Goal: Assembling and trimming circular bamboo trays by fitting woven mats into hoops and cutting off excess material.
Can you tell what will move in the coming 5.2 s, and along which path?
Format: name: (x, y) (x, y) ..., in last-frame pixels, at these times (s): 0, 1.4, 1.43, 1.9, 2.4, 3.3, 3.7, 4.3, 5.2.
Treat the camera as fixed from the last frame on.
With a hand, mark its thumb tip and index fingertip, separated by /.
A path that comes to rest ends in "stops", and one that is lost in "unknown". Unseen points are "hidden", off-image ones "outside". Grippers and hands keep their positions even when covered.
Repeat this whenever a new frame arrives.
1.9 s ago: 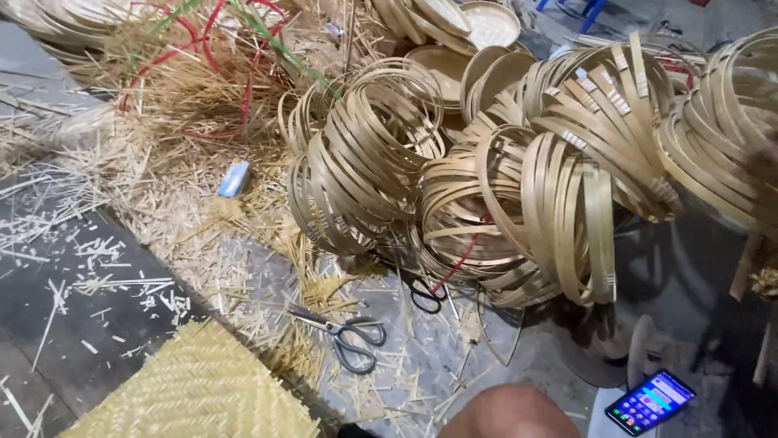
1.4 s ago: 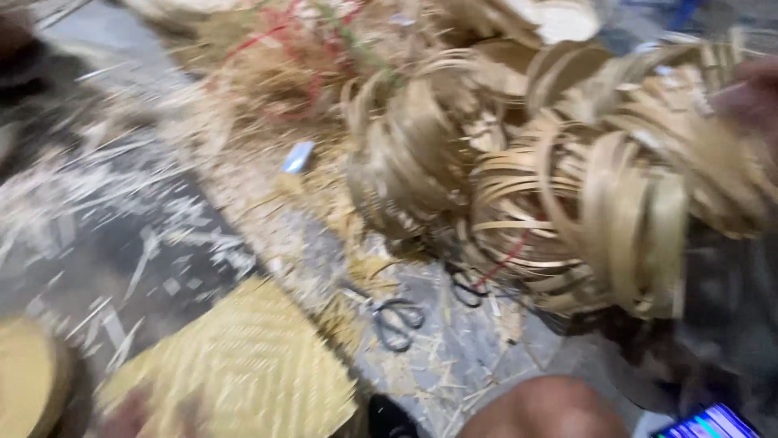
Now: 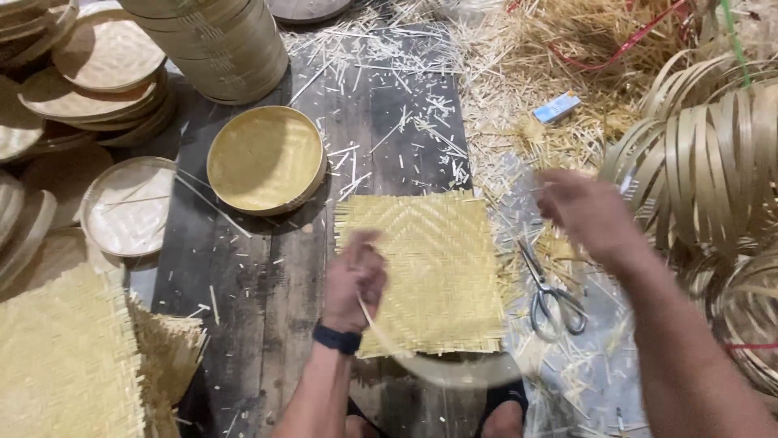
thin bamboo hoop: (452, 298) (413, 279) (413, 281) (413, 283) (411, 288) (411, 280) (414, 283) (413, 288) (412, 268)
left hand: (361, 243)/(378, 245) (345, 284)/(338, 279) (346, 284)/(336, 277) (345, 288)/(338, 284) (343, 291)/(338, 286) (406, 217)/(404, 225) (405, 216)/(397, 225) (380, 218)/(372, 229) (340, 253)/(336, 262)
right hand: (542, 196)/(522, 208) (475, 270)/(483, 259) (475, 270)/(483, 259) (476, 269)/(482, 266) (474, 272)/(480, 271) (415, 221)/(416, 210) (438, 205)/(441, 211) (448, 223)/(448, 244) (530, 260)/(529, 261)

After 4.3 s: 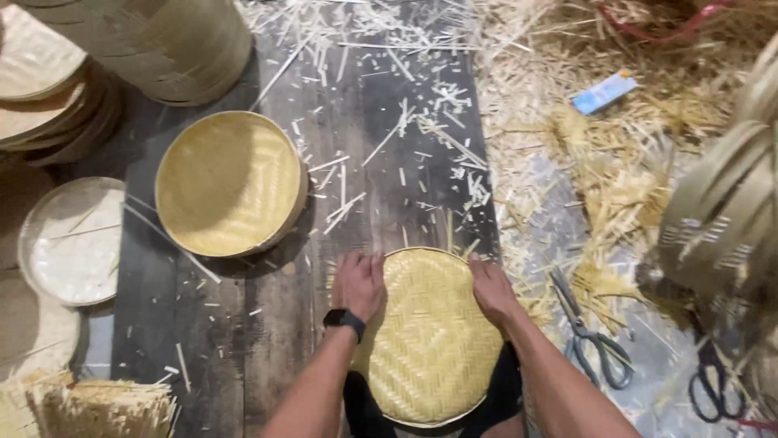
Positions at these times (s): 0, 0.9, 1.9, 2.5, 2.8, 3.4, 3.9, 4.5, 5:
woven yellow bamboo mat: (428, 335) (427, 305) (449, 350) (448, 327) (451, 327) (444, 336) (445, 345) (428, 343) (438, 335)
thin bamboo hoop: (428, 337) (427, 305) (449, 350) (445, 327) (448, 327) (444, 336) (445, 345) (428, 343) (441, 336)
round wooden mold: hidden hidden (459, 353) (453, 333) (456, 333) (454, 336) (456, 351) (441, 344) (451, 337)
gray-handled scissors: (586, 335) (586, 335) (588, 335) (582, 362) (544, 329) (557, 325) (529, 309) (540, 317) (558, 325)
left hand: (382, 254)/(374, 263) (334, 294)/(332, 298) (436, 325)/(374, 315) (507, 315)/(449, 283) (506, 329)/(453, 286) (502, 363)/(481, 296) (493, 383)/(492, 309) (504, 341)/(446, 306) (505, 384)/(465, 319)
right hand: (473, 253)/(471, 275) (595, 341)/(590, 330) (588, 355)/(604, 342) (574, 374)/(591, 361) (549, 347)/(566, 336) (555, 338)/(572, 326) (538, 322)/(559, 303) (535, 329)/(557, 308) (557, 335)/(573, 323)

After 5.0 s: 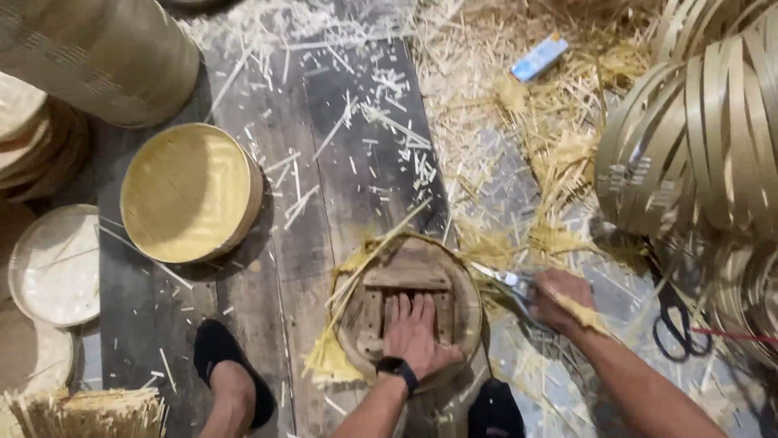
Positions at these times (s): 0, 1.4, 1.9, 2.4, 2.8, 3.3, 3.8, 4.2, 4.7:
round wooden mold: (407, 310) (391, 318) (396, 323) stops
gray-handled scissors: (514, 287) (484, 269) (505, 280) (497, 285) (485, 273) (481, 268) (486, 265) (475, 261) (470, 266)
left hand: (460, 348)/(421, 291) (439, 306)/(379, 274) (440, 346)/(402, 283) (443, 350)/(412, 285) (431, 364)/(430, 297) (449, 319)/(397, 290) (454, 343)/(413, 297) (446, 361)/(418, 300) (418, 376)/(413, 312)
right hand: (514, 297)/(530, 284) (494, 290)/(510, 274) (502, 289)/(519, 282) (506, 302)/(515, 273) (520, 289)/(518, 275) (515, 278)/(511, 268) (511, 280)/(509, 267) (512, 281)/(508, 262) (497, 285)/(494, 269)

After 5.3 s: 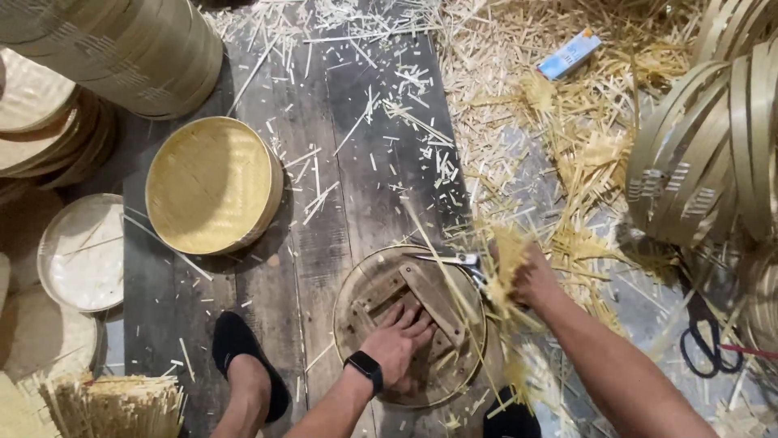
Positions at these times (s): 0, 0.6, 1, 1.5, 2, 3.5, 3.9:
woven yellow bamboo mat: (410, 325) (412, 334) (407, 328) (414, 325) (408, 337) (440, 295) (357, 275)
thin bamboo hoop: (410, 325) (412, 334) (407, 328) (414, 325) (408, 337) (440, 295) (357, 275)
round wooden mold: (410, 325) (412, 334) (409, 332) (414, 326) (408, 336) (461, 311) (517, 343)
gray-handled scissors: (468, 262) (579, 269) (587, 276) stops
left hand: (409, 391)/(430, 327) (422, 312)/(421, 303) (451, 260)/(442, 257) (382, 258)/(375, 259) (350, 282)/(344, 282) (422, 366)/(400, 319) (265, 283)/(268, 272)
right hand: (508, 270)/(505, 264) (571, 289)/(598, 275) (477, 327)/(480, 328) (486, 369)/(496, 374) (487, 360)/(486, 359) (496, 293)/(460, 278) (557, 315)/(518, 300)

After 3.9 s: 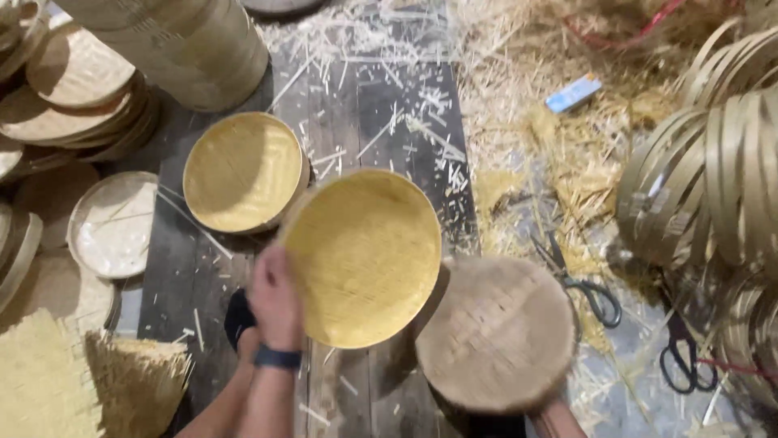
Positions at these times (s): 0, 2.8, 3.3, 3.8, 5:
woven yellow bamboo mat: (361, 258) (215, 179) stops
thin bamboo hoop: (361, 258) (215, 179) stops
round wooden mold: (496, 335) hidden hidden (434, 312) hidden
woven yellow bamboo mat: (39, 381) (39, 381) (39, 381) (39, 381) (382, 309)
left hand: (284, 252)/(285, 247) (269, 260)/(248, 229) (246, 234)/(261, 218) (139, 313)/(111, 272) (332, 314)/(317, 307)

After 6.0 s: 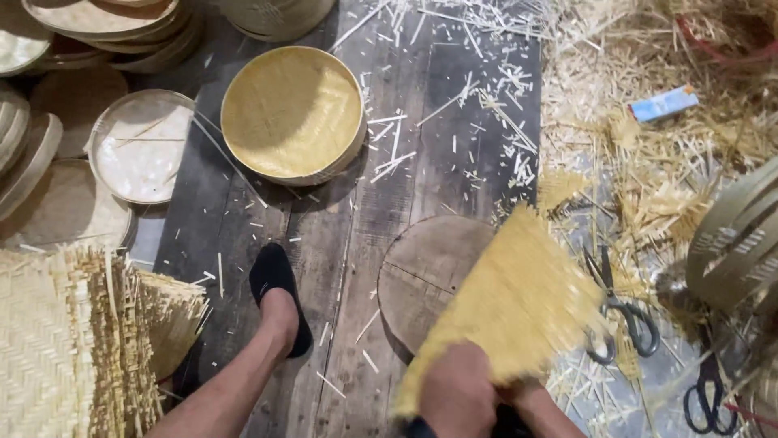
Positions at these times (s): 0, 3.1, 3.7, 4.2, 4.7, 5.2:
woven yellow bamboo mat: (504, 316) (474, 268) stops
thin bamboo hoop: hidden hidden outside (586, 246) (520, 242) (522, 264)
left hand: (473, 369)/(474, 354) (420, 260)/(434, 246) (441, 318)/(460, 263) (429, 188)/(462, 198) (375, 268)/(415, 250) (380, 310)/(411, 287)

